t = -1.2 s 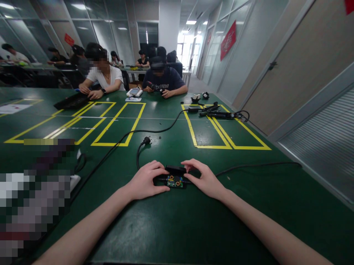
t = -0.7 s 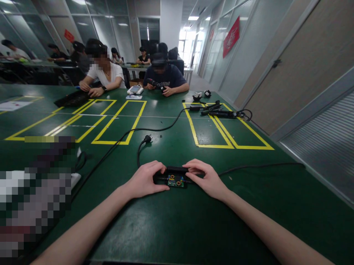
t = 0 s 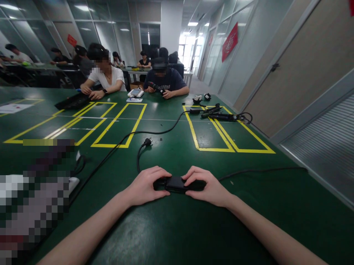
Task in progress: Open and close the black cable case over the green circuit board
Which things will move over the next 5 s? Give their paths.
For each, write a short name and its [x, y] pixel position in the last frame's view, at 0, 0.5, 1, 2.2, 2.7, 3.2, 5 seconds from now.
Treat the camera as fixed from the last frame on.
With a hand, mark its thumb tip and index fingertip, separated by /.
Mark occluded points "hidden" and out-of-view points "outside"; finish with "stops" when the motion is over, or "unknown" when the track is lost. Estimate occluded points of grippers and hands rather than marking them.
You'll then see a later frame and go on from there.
black cable case lid: [175, 182] [176, 182] [177, 181] [178, 183] [179, 186] [180, 186] [256, 147]
black cable case base: [175, 189] [176, 189] [177, 188] [179, 190] [179, 192] [180, 192] [255, 151]
left hand: [167, 193]/[171, 179] [168, 192]/[170, 181] [169, 192]/[175, 178] [176, 190]/[177, 182] [179, 194]/[182, 182] [177, 192]/[182, 183] [178, 203]/[185, 193]
right hand: [186, 192]/[185, 188] [186, 193]/[181, 187] [183, 192]/[178, 180] [181, 193]/[178, 183] [181, 192]/[180, 187] [180, 194]/[182, 186] [250, 152]/[257, 149]

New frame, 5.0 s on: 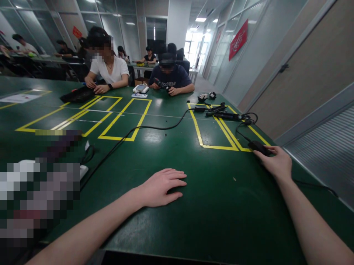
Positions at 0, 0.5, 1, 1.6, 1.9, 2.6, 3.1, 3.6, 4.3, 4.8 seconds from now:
black cable case lid: [259, 146] [260, 146] [261, 148] [260, 147] [246, 145] [191, 164] [186, 174] [185, 171] [183, 161] [183, 161]
black cable case base: [258, 151] [254, 153] [254, 155] [253, 153] [240, 152] [193, 186] [190, 201] [191, 207] [190, 207] [184, 190]
green circuit board with black power cord: hidden [254, 150] [254, 150] [256, 150] [244, 149] [196, 176] [190, 189] [190, 188] [190, 187] [186, 178]
left hand: [181, 196]/[188, 187] [180, 195]/[187, 188] [180, 195]/[187, 188] [180, 195]/[186, 188] [179, 195]/[187, 188] [180, 186]/[182, 188] [182, 196]/[182, 184] [182, 207]/[185, 180] [181, 204]/[185, 177] [176, 184]/[181, 178]
right hand: [253, 151]/[260, 149] [257, 149]/[259, 148] [252, 150]/[265, 146] [256, 151]/[260, 149] [243, 153]/[245, 149] [197, 184]/[194, 175] [191, 196]/[185, 186] [191, 195]/[184, 186] [193, 201]/[183, 183] [186, 183]/[179, 175]

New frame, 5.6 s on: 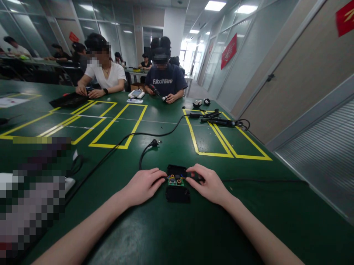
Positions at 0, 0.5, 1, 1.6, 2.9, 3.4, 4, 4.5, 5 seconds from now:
black cable case lid: [177, 169] [177, 169] [177, 169] [177, 169] [177, 169] [177, 169] [177, 169] [177, 176] [178, 179]
green circuit board with black power cord: [176, 181] [177, 184] [178, 187] [178, 188] [179, 190] stops
left hand: [164, 179]/[167, 179] [164, 180]/[162, 187] [164, 183]/[162, 191] [164, 188]/[161, 190] [171, 196]/[167, 194] [171, 198]/[171, 193] [170, 199]/[174, 181] [171, 198]/[175, 185] [171, 199]/[169, 177]
right hand: [187, 180]/[185, 176] [192, 180]/[194, 188] [191, 182]/[200, 195] [189, 189]/[195, 195] [189, 185]/[192, 189] [188, 184]/[184, 187] [187, 182]/[179, 176] [188, 179]/[182, 170] [187, 181]/[186, 178]

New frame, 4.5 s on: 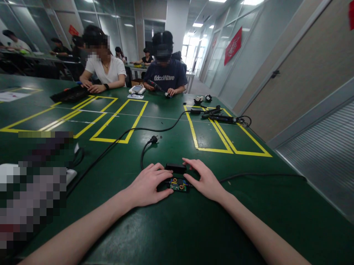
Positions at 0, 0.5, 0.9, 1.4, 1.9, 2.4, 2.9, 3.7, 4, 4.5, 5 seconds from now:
black cable case lid: [176, 169] [177, 172] [178, 173] [180, 176] [180, 176] [179, 178] [179, 181] [178, 188] [178, 189] [179, 189] [179, 185]
left hand: [170, 191]/[174, 179] [169, 192]/[168, 171] [169, 191]/[172, 169] [169, 190]/[173, 172] [169, 190]/[174, 171] [169, 191]/[173, 174] [170, 191]/[174, 180] [169, 196]/[171, 188] [169, 196]/[173, 187] [166, 194]/[172, 188] [173, 191]/[176, 182]
right hand: [187, 174]/[182, 164] [186, 175]/[185, 173] [186, 179]/[186, 174] [187, 184]/[192, 180] [187, 181]/[192, 182] [186, 182]/[190, 181] [188, 191]/[190, 183] [183, 200]/[182, 190] [181, 198]/[180, 190] [182, 196]/[174, 183] [179, 193]/[174, 183]

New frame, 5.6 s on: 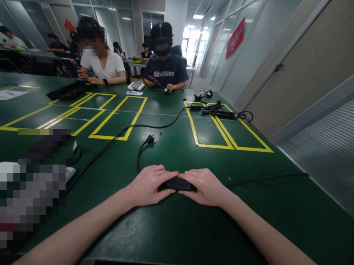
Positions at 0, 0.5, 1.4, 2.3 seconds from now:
left hand: [175, 190]/[178, 176] [175, 188]/[182, 169] [176, 187]/[175, 176] [174, 189]/[175, 182]

